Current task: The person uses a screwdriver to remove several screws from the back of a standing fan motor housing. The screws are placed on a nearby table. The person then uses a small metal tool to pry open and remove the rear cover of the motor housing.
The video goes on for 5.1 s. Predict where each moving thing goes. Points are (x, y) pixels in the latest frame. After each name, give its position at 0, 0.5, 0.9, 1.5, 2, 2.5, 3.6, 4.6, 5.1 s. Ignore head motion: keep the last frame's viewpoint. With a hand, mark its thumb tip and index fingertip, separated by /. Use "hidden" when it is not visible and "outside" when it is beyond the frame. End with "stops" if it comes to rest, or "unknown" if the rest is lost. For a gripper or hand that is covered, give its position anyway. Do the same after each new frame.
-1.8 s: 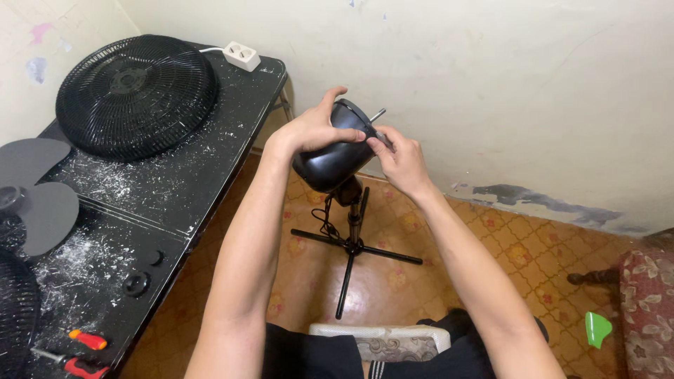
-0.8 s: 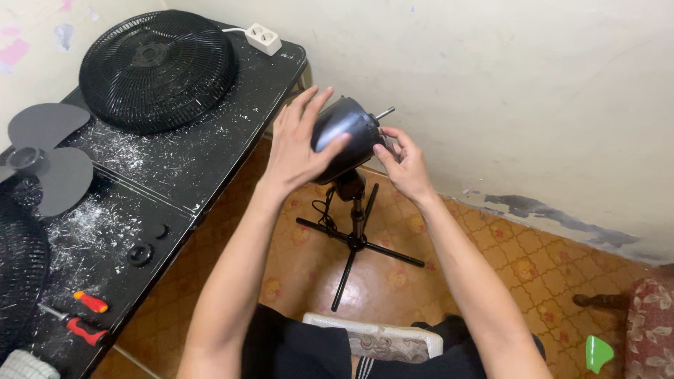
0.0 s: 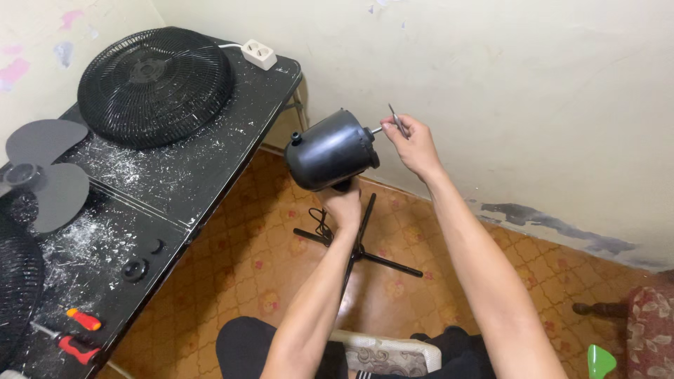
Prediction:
black standing fan body: (342, 184) (353, 175) (360, 168) (353, 171) (350, 186) (359, 196) (338, 179) stops
small flat metal pry tool: (398, 121) (409, 144) (392, 157) (371, 160) (369, 172) (389, 185) (384, 174) (224, 168) (131, 208)
round black perforated motor cover: (364, 137) (377, 127) (378, 129) (362, 131) (358, 142) (373, 159) (356, 153) stops
left hand: (355, 172)/(327, 168) (361, 155)/(351, 135) (364, 150)/(363, 126) (358, 151)/(354, 136) (350, 160)/(348, 148) (362, 177)/(364, 158) (326, 180)/(326, 141) (225, 196)/(222, 196) (127, 216)/(120, 208)
right hand: (385, 125)/(382, 125) (396, 149)/(401, 151) (377, 154)/(385, 152) (359, 156)/(367, 151) (356, 169)/(364, 163) (370, 185)/(382, 185) (391, 172)/(377, 166) (222, 158)/(224, 140) (145, 209)/(145, 203)

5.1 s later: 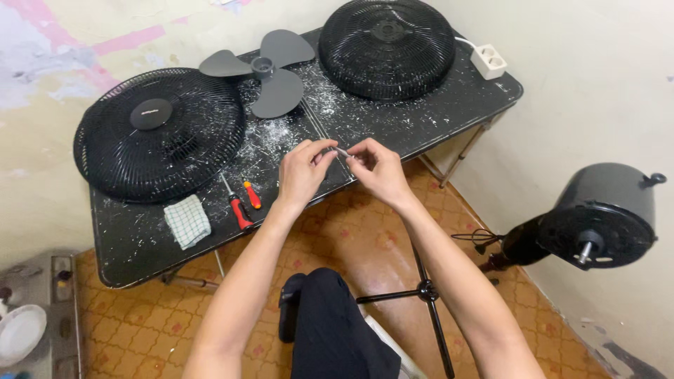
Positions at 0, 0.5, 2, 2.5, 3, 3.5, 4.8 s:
small flat metal pry tool: (342, 153) (280, 162) (266, 182) (271, 188) stops
red and black handled screwdriver: (236, 204) (236, 204) (236, 204) (236, 204) (230, 197) (233, 197) (220, 173)
left hand: (332, 156)/(331, 147) (273, 142)/(272, 134) (259, 155)/(255, 169) (248, 162)/(242, 159) (241, 192)/(232, 178) (242, 189)/(235, 183) (279, 211)/(264, 174)
right hand: (349, 160)/(351, 155) (286, 184)/(292, 178) (275, 200)/(279, 193) (278, 199)/(274, 189) (290, 202)/(275, 188) (289, 203)/(276, 192) (295, 203)/(281, 183)

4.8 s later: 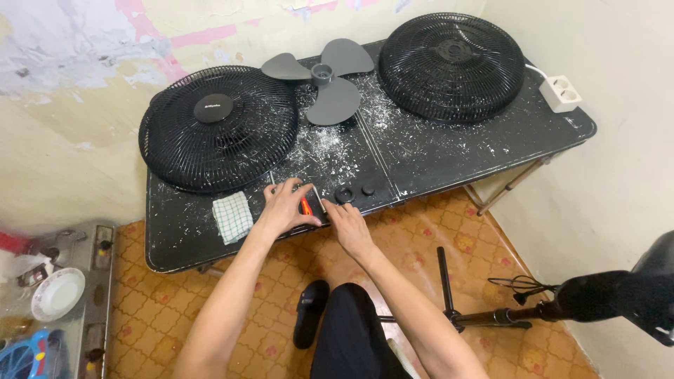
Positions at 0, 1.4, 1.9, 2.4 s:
round black perforated motor cover: hidden (660, 327) (644, 357) outside
red and black handled screwdriver: (274, 185) (442, 308) stops
left hand: (320, 226)/(309, 186) (644, 319)/(657, 292) (654, 364)/(673, 317) (666, 378)/outside
right hand: (336, 220)/(325, 198) outside outside outside

